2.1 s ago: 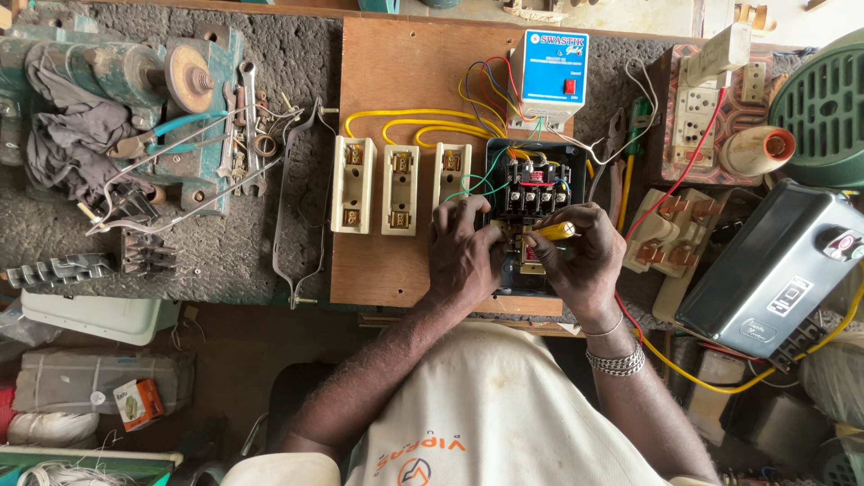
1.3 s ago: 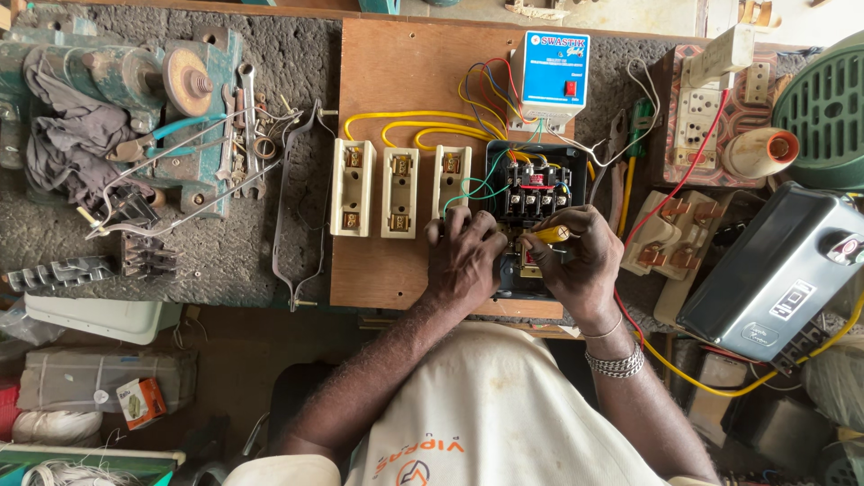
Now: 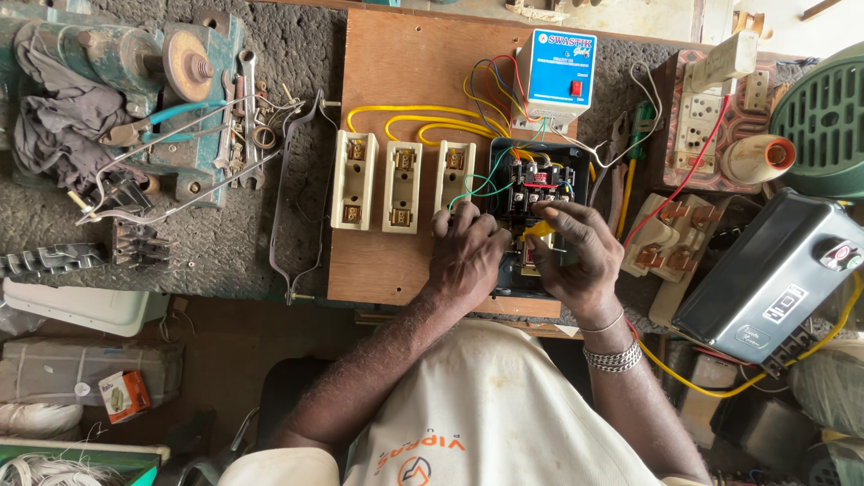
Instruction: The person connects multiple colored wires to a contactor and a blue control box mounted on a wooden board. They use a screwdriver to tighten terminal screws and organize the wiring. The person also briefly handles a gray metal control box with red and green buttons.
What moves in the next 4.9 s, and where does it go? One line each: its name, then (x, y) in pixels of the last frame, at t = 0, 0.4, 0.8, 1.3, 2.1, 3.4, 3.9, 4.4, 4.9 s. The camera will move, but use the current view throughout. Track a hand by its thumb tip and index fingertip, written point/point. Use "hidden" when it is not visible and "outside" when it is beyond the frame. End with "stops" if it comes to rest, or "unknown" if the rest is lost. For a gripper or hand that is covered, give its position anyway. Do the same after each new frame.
yellow-handled screwdriver: (539, 231) (536, 232) (534, 235) (534, 234) (531, 238) (510, 240) (506, 249) stops
left hand: (493, 247)/(500, 245) (498, 251)/(499, 247) (499, 254)/(500, 247) (495, 247)/(511, 229) (507, 246)/(508, 240) (504, 244)/(513, 215) (502, 243)/(514, 210) stops
right hand: (530, 234)/(548, 208) (537, 236)/(542, 211) (538, 240)/(539, 215) (539, 237)/(542, 214) (530, 242)/(547, 223) (526, 241)/(547, 220) (520, 247)/(541, 231) (529, 243)/(546, 232) (533, 245)/(526, 226)

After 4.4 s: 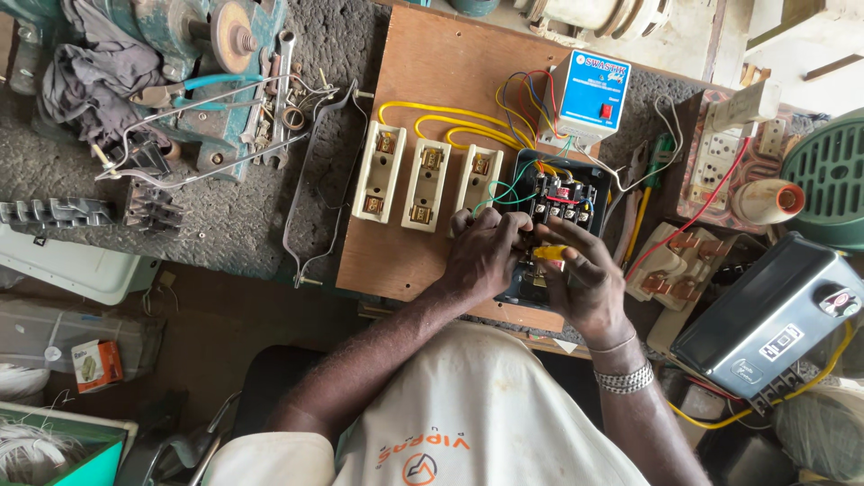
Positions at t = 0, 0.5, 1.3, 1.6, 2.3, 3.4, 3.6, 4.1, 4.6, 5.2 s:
yellow-handled screwdriver: (547, 252) (545, 251) (545, 251) (558, 250) (615, 230) (614, 240) stops
gray metal control box with red and green buttons: (771, 317) (771, 317) (771, 317) (771, 317) (771, 317) (771, 317) (771, 317) (771, 317) (771, 317) (787, 306)
thin green wires: (508, 190) (507, 190) (509, 191) (510, 187) (501, 195) (499, 198) (518, 203) (513, 202) (509, 207) (511, 210)
left hand: (512, 253)/(528, 224) (516, 252)/(534, 220) (508, 246)/(526, 231) (510, 245)/(529, 234) (488, 212)/(491, 177) (482, 220)/(486, 223) (498, 227)/(502, 202) (503, 210)/(503, 203) (481, 233)/(490, 223) (497, 210)/(500, 196)
right hand: (545, 256)/(567, 246) (549, 258)/(547, 238) (550, 245)/(552, 235) (555, 247)/(563, 235) (613, 236)/(635, 211) (504, 289)/(492, 248) (554, 280)/(544, 251) (567, 268)/(566, 246) (543, 249)/(551, 217) (556, 151)/(521, 145)

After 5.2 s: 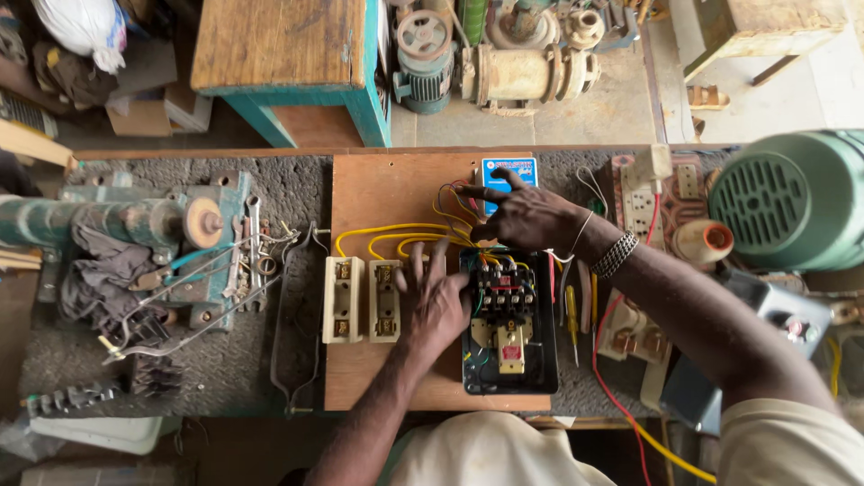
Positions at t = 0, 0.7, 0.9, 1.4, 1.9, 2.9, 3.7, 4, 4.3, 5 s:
gray metal control box with red and green buttons: (756, 344) (710, 365) stops
left hand: (464, 303)/(464, 289) (467, 298)/(467, 287) (462, 290)/(460, 279) (462, 289)/(472, 277) (464, 296)/(471, 279) (459, 303)/(460, 305) (476, 331)/(469, 319) (464, 332)/(458, 332) (456, 324)/(447, 325) (472, 324)/(472, 314)
right hand: (498, 242)/(466, 244) (486, 249)/(456, 250) (479, 252)/(438, 244) (480, 251)/(448, 251) (487, 255)/(477, 259) (486, 244)/(471, 246) (474, 241)/(471, 234) (478, 229)/(485, 232) (491, 240)/(478, 243) (470, 223)/(479, 220)

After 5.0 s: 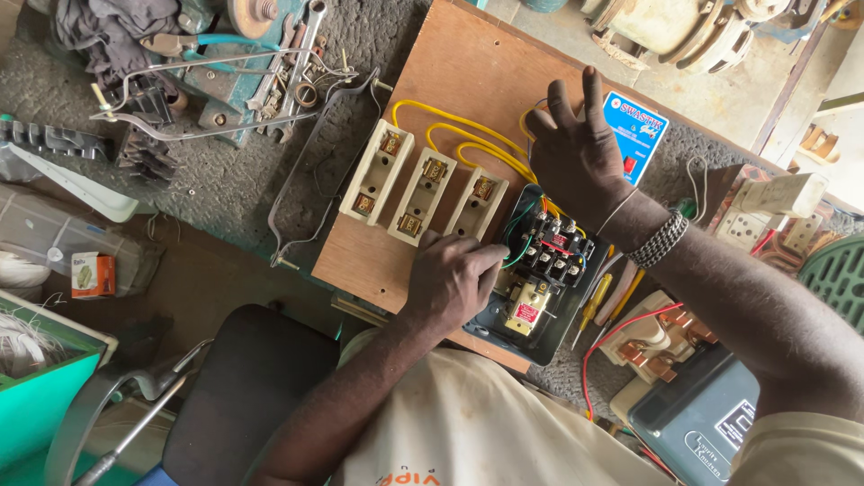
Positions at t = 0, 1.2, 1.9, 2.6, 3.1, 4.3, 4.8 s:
thin green wires: (517, 243) (516, 248) (515, 240) (520, 238) (521, 233) (525, 231) (524, 226)
left hand: (498, 261)/(503, 251) (495, 259)/(491, 255) (489, 257)/(485, 253) (500, 266)/(501, 260) (506, 263)/(500, 258) (505, 253)/(502, 252) (506, 250)/(510, 240)
right hand: (547, 153)/(558, 154) (570, 173)/(545, 168) (563, 183)/(553, 180) (548, 165)/(547, 155) (579, 188)/(562, 193) (557, 156)/(558, 154) (564, 189)/(542, 180)

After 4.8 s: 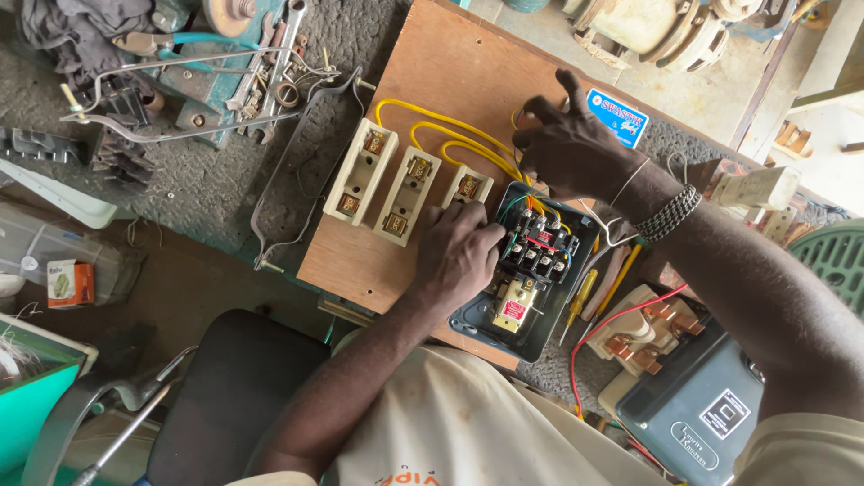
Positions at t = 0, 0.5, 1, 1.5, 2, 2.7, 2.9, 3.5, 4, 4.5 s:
thin green wires: (510, 223) (507, 230) (498, 226) (503, 220) (510, 217) (511, 214) (517, 206) (512, 204) (516, 195) (520, 193)
left hand: (493, 248)/(497, 238) (501, 277)/(490, 267) (487, 256)/(485, 243) (487, 246)/(493, 237) (493, 238)/(501, 223) (488, 236)/(508, 214) (485, 232)/(511, 200) (484, 235)/(499, 216) (496, 224)/(493, 219) (490, 230)/(484, 226)
right hand: (549, 186)/(527, 177) (543, 182)/(533, 182) (535, 158)/(534, 158) (550, 180)/(534, 188) (557, 156)/(547, 153) (536, 165)/(540, 167) (536, 158)/(547, 158) (535, 170)/(538, 168) (543, 170)/(531, 169) (533, 174)/(524, 175)

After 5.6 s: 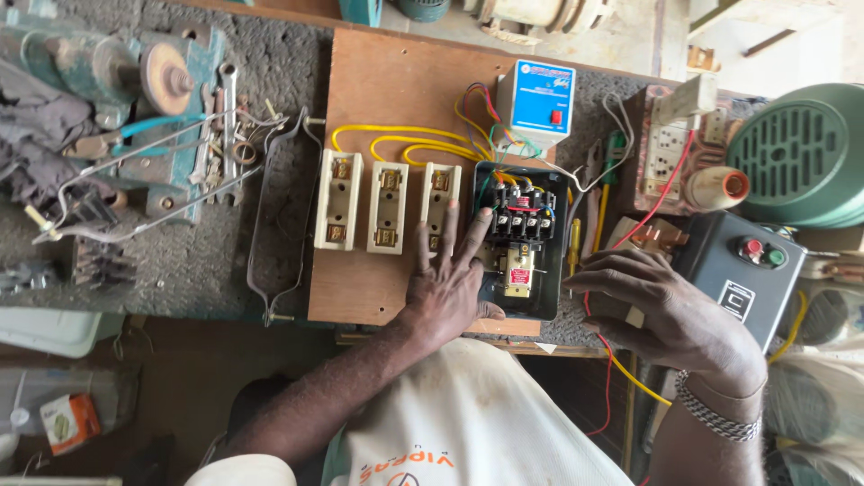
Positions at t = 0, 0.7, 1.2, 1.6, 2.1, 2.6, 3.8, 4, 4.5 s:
thin green wires: (508, 142) (508, 142) (508, 142) (513, 147) (490, 154) (481, 136) hidden hidden hidden
thin white wire: (612, 162) (612, 162) (612, 162) (587, 181) (617, 104) (560, 132) (646, 153) (668, 178) (776, 242)
left hand: (500, 317)/(460, 279) (494, 309)/(457, 271) (464, 213)/(466, 208) (507, 171)/(506, 146) (465, 144)/(460, 137) (570, 146)/(575, 64) (538, 132)/(542, 124) (558, 156)/(562, 150) (690, 231)/(693, 225)
right hand: (593, 326)/(571, 281) (581, 293)/(572, 249) (577, 275)/(582, 241) (613, 186)/(610, 165) (562, 150)/(564, 145) (559, 150)/(544, 113) (842, 193)/(849, 219) outside (783, 280)/(804, 262)

